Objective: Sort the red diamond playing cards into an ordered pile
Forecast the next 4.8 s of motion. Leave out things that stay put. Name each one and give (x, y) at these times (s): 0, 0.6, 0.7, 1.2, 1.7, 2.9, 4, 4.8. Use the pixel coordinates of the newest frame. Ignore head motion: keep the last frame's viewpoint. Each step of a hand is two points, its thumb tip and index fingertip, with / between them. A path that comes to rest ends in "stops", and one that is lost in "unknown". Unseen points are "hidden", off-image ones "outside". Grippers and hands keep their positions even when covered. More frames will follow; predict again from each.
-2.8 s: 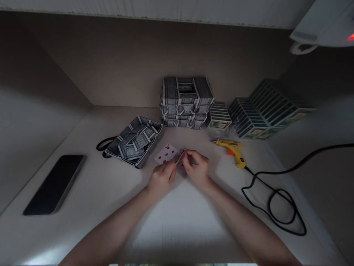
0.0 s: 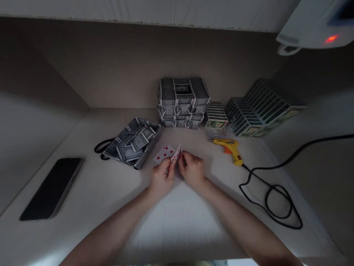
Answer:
red diamond playing card: (176, 155) (171, 152) (172, 153) (177, 154) (170, 151) (176, 155) (174, 156) (179, 155)
left hand: (174, 164)/(174, 167) (167, 158)/(168, 160) (168, 158)/(168, 161) (174, 165)/(176, 162) (167, 156)/(166, 161) (174, 164)/(174, 169) (174, 157)/(174, 161) (174, 152)/(178, 148)
right hand: (181, 157)/(179, 157) (180, 154)/(175, 155) (180, 155)/(176, 156) (180, 155)/(178, 156) (179, 154)/(176, 154) (181, 155)/(178, 158) (179, 153)/(178, 163) (187, 149)/(183, 147)

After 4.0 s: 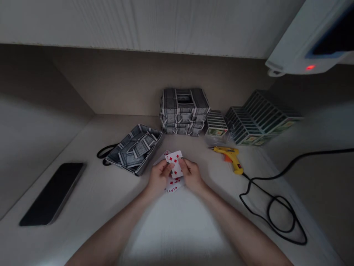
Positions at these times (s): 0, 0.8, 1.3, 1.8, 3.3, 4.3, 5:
red diamond playing card: (175, 164) (180, 163) (180, 165) (180, 166) (180, 169) (180, 173) (178, 175)
left hand: (175, 165)/(175, 168) (175, 160)/(179, 156) (173, 162)/(177, 154) (173, 162)/(176, 153) (174, 163)/(179, 159) (174, 165)/(179, 163) (173, 166)/(177, 166)
right hand: (180, 161)/(179, 171) (188, 157)/(184, 155) (186, 160)/(183, 157) (186, 160)/(183, 157) (186, 162)/(184, 160) (187, 165)/(186, 165) (187, 166)/(186, 164)

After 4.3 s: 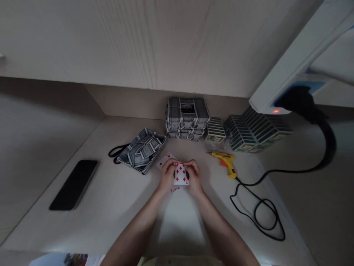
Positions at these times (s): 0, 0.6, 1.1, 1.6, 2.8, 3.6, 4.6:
red diamond playing card: (181, 174) (179, 176) (174, 179) (172, 174) (176, 168) (178, 172) (179, 165)
right hand: (187, 168)/(186, 168) (187, 169)/(186, 167) (178, 168)/(179, 181) (180, 168)/(176, 172) (180, 171)/(176, 175) (180, 170)/(176, 173) (187, 162)/(186, 160)

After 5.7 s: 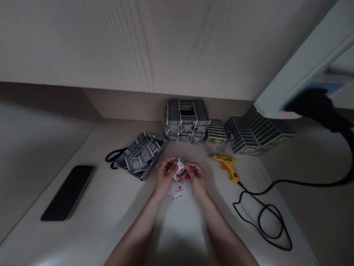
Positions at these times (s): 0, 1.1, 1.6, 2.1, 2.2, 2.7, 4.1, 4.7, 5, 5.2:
left hand: (178, 166)/(176, 160) (180, 170)/(178, 161) (177, 169)/(182, 166) (177, 169)/(181, 167) (177, 170)/(181, 167) (178, 172)/(181, 169) (176, 167)/(177, 165) (175, 166)/(176, 164) (177, 167)/(176, 167) (178, 168)/(176, 169)
right hand: (187, 166)/(187, 165) (186, 168)/(184, 169) (187, 169)/(182, 166) (184, 170)/(181, 168) (184, 171)/(180, 169) (185, 172)/(181, 170) (186, 168)/(183, 168) (187, 169)/(183, 166) (185, 168)/(183, 168) (184, 169)/(182, 170)

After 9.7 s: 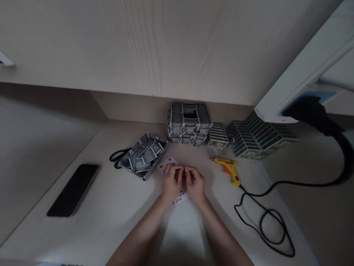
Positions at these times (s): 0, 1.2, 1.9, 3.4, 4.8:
left hand: (181, 171)/(183, 170) (180, 168)/(179, 164) (175, 165)/(178, 169) (181, 171)/(183, 167) (181, 172)/(184, 168)

